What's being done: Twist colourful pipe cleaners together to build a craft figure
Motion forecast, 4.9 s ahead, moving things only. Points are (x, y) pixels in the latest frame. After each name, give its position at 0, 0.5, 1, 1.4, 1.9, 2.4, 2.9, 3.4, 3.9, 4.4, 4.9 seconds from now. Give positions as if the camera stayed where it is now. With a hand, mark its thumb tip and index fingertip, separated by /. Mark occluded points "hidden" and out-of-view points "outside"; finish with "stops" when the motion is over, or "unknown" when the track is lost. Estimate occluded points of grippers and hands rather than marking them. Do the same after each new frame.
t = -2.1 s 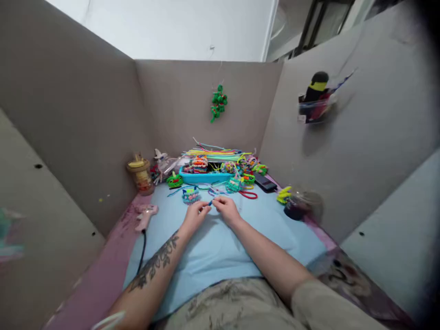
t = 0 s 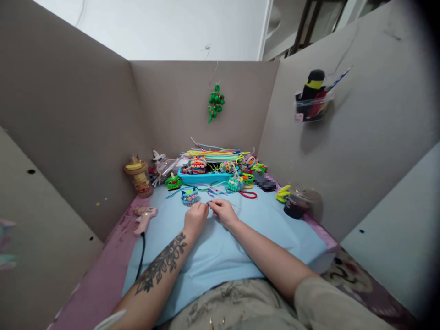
left hand: (207, 209)/(208, 213) (208, 204)/(209, 212) (209, 208)/(207, 213) (210, 208)/(206, 213) (209, 207)/(207, 213) (209, 208)/(207, 213) (209, 208)/(208, 213) (206, 206)/(205, 205) (209, 208)/(205, 211) stops

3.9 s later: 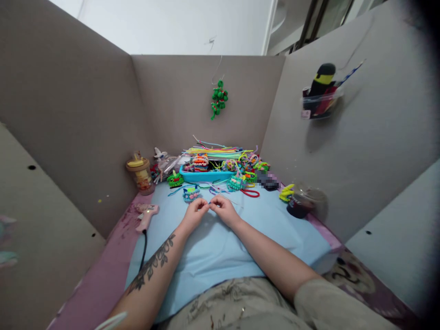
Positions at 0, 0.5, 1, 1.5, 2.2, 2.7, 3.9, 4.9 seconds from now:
left hand: (211, 206)/(207, 209) (207, 202)/(207, 206) (203, 204)/(205, 207) (201, 206)/(204, 209) (201, 207)/(204, 210) (203, 204)/(205, 207) (205, 204)/(206, 209) (208, 206)/(208, 209)

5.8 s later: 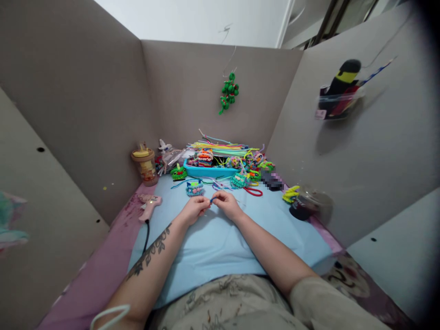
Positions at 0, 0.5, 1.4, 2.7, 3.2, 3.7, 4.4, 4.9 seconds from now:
small dark blue pipe cleaner piece: (212, 201) (211, 197) (211, 203) (210, 203) (210, 200) (211, 201) (220, 187) (217, 188)
left hand: (212, 202)/(208, 207) (210, 199)/(209, 204) (209, 203)/(209, 208) (208, 203)/(209, 206) (209, 203)/(208, 203) (210, 203)/(212, 205) (219, 186)/(220, 190) (215, 188)/(217, 191)
right hand: (212, 200)/(212, 200) (214, 197)/(213, 193) (215, 204)/(211, 206) (214, 203)/(211, 205) (213, 199)/(209, 200) (213, 201)/(209, 199) (232, 149)/(227, 151) (215, 166)/(212, 170)

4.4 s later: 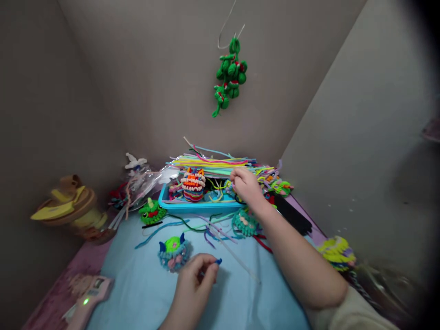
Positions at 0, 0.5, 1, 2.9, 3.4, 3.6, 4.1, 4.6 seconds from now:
small dark blue pipe cleaner piece: (218, 262) (213, 264) (214, 267) hidden (202, 325) outside outside (202, 324)
short red pipe cleaner: hidden hidden hidden (184, 229) (213, 293) (219, 310) (201, 300) (208, 318)
left hand: (217, 264)/(218, 267) (209, 266)/(212, 269) (210, 270)/(214, 273) unknown
right hand: (236, 179)/(228, 182) (210, 197)/(205, 201) unknown

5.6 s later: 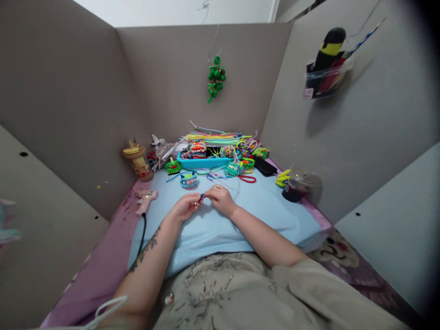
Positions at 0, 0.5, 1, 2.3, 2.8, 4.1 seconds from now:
small dark blue pipe cleaner piece: (202, 197) (192, 188) (198, 189) (201, 193) (201, 191) (201, 188)
short red pipe cleaner: (203, 198) (212, 191) (201, 192) stops
left hand: (202, 198)/(202, 198) (194, 189)/(193, 189) (199, 191)/(194, 189) (200, 196)/(196, 192) (199, 194)/(199, 191) (200, 191)/(200, 196)
right hand: (206, 196)/(202, 198) (213, 187)/(215, 190) (205, 193)/(201, 195) (201, 197)/(199, 193) (203, 192)/(203, 191) (201, 195)/(204, 194)

